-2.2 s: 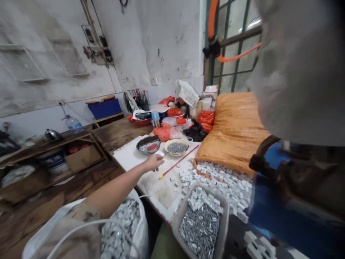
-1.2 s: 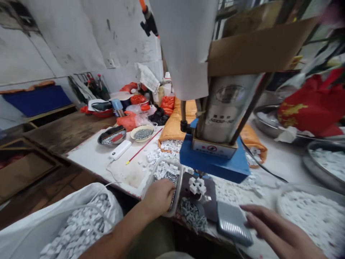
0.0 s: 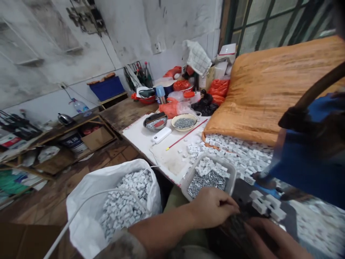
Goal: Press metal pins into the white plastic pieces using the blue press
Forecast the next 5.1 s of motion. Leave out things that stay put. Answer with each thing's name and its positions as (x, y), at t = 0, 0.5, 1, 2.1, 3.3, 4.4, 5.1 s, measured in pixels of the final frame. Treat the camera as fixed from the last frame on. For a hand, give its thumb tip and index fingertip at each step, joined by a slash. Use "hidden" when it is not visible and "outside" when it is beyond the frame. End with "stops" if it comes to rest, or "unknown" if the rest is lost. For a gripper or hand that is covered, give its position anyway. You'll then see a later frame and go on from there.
white plastic cross-shaped assembly: (267, 205) (267, 205) (267, 205) (267, 205) (267, 205) (275, 213) (284, 217)
small metal pin: hidden (263, 231) (265, 227) (253, 204) hidden hidden hidden
left hand: (238, 210)/(242, 211) (251, 224)/(262, 231) (251, 221)/(263, 230) (251, 202)/(245, 201) (273, 241)/(296, 247) (270, 201)/(277, 204) (269, 210)/(277, 217)
right hand: (245, 228)/(244, 225) (274, 237)/(273, 240) (277, 240)/(277, 244) (325, 204)/(314, 198) (286, 246)/(287, 230) (262, 214)/(264, 201) outside

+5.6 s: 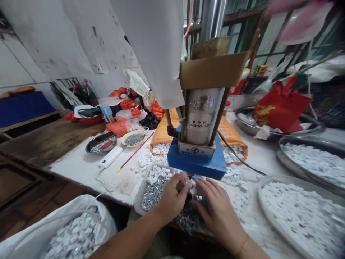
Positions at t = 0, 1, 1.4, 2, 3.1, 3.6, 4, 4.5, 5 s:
white plastic cross-shaped assembly: (191, 187) (184, 191) (157, 189) hidden hidden hidden hidden hidden hidden
left hand: (187, 188)/(187, 189) (179, 183)/(175, 180) (156, 185)/(155, 183) (101, 215)/(109, 213) (160, 198)/(162, 202) unknown
right hand: (197, 201)/(196, 185) (187, 203)/(186, 196) (182, 213)/(182, 203) (186, 212)/(185, 209) (190, 204)/(192, 200) unknown

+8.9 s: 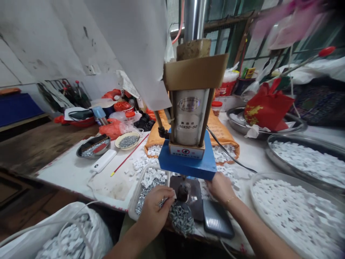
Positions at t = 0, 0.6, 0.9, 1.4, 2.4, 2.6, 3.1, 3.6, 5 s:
white square plastic piece: (175, 195) (183, 184) hidden hidden hidden hidden hidden hidden hidden
small metal pin: hidden hidden hidden hidden hidden hidden (174, 199) (184, 208) (180, 198)
left hand: (171, 197)/(175, 197) (180, 184)/(183, 184) (181, 187)/(187, 186) (180, 190)/(182, 192) (159, 204)/(160, 207) (157, 198)/(158, 202) (171, 202)/(175, 202) (180, 210)/(180, 209) (176, 199)/(178, 199)
right hand: (207, 178)/(204, 180) (181, 187)/(179, 186) (190, 191)/(188, 182) (210, 223)/(214, 227) (189, 205)/(188, 209) (190, 204)/(188, 209) (190, 207)/(187, 207) (184, 207)/(186, 201) (205, 178)/(202, 178)

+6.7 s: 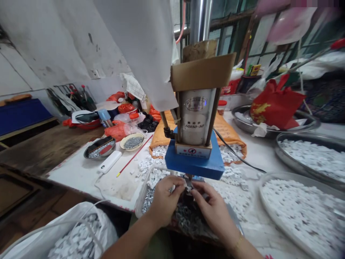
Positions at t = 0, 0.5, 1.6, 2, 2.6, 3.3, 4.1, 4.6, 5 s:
left hand: (183, 187)/(186, 188) (187, 186)/(192, 189) (184, 182)/(186, 186) (163, 190)/(166, 191) (159, 200)/(161, 204) (183, 210)/(188, 210) (186, 212)/(189, 217) (187, 211)/(189, 219) (186, 212)/(189, 215)
right hand: (192, 191)/(190, 187) (189, 189)/(186, 188) (189, 191)/(185, 187) (189, 187)/(187, 186) (199, 190)/(197, 185) (193, 212)/(191, 210) (194, 210)/(196, 207) (194, 211)/(196, 209) (197, 208)/(201, 204)

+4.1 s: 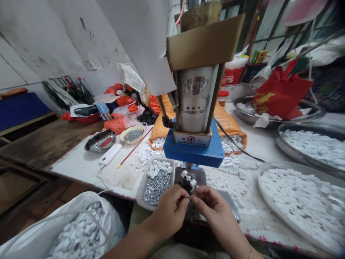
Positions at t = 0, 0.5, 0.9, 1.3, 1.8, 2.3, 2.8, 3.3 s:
left hand: (185, 199)/(188, 203) (186, 198)/(188, 205) (185, 199)/(188, 202) (185, 198)/(189, 202) (187, 199)/(189, 203) (182, 197)/(188, 200) (193, 202)/(195, 206) (187, 194)/(187, 204)
right hand: (193, 197)/(195, 194) (193, 198)/(195, 196) (196, 195)/(200, 191) (193, 197)/(197, 194) (194, 198)/(197, 194) (196, 196)/(199, 192) (195, 202)/(195, 198) (215, 164)/(213, 165)

